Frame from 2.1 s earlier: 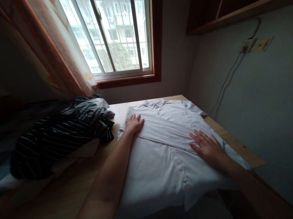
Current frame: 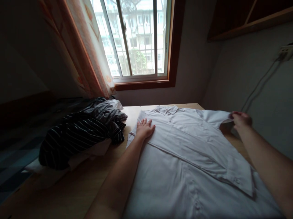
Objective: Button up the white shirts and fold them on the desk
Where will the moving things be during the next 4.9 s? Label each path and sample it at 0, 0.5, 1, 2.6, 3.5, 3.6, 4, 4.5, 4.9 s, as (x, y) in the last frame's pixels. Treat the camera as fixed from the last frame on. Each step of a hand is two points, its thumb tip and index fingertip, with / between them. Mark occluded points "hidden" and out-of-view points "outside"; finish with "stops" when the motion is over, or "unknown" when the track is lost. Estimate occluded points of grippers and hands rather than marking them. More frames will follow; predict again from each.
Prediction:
right hand: (231, 112)/(231, 111) (187, 143)/(184, 141) (176, 141)/(176, 136) (197, 140)/(191, 138) unknown

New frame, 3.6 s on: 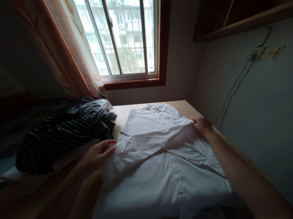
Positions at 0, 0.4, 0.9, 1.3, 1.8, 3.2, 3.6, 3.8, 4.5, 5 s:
white button-up shirt: (167, 153) (166, 153) (167, 152) (167, 152) (168, 150) (166, 146) (168, 150) stops
left hand: (118, 148)/(117, 144) (128, 151)/(128, 145) (135, 148)/(131, 150) (135, 148)/(129, 155) (134, 149)/(129, 156) stops
right hand: (193, 122)/(190, 120) (200, 120)/(198, 119) (200, 115)/(198, 110) (177, 110)/(175, 110) (171, 110)/(172, 111) (189, 106)/(189, 108) (185, 110)/(188, 113) (185, 111)/(188, 112) (176, 110)/(177, 108) (175, 108)/(177, 106)

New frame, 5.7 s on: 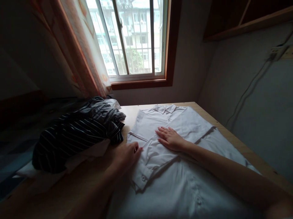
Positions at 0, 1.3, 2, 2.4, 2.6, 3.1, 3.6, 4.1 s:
left hand: (140, 147)/(138, 149) (163, 169)/(161, 148) stops
right hand: (158, 140)/(155, 132) (158, 140)/(157, 131) (162, 136)/(160, 128) (164, 132)/(163, 126) (168, 129)/(166, 123) (175, 124)/(174, 119) (177, 121)/(178, 117) (180, 118)/(182, 114)

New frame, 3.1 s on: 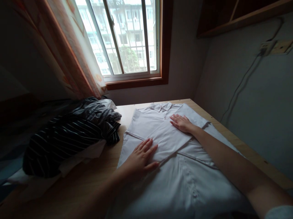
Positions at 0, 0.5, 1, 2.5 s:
right hand: (171, 122)/(170, 117) (174, 118)/(174, 114) (177, 115)/(178, 111) (180, 109)/(183, 106)

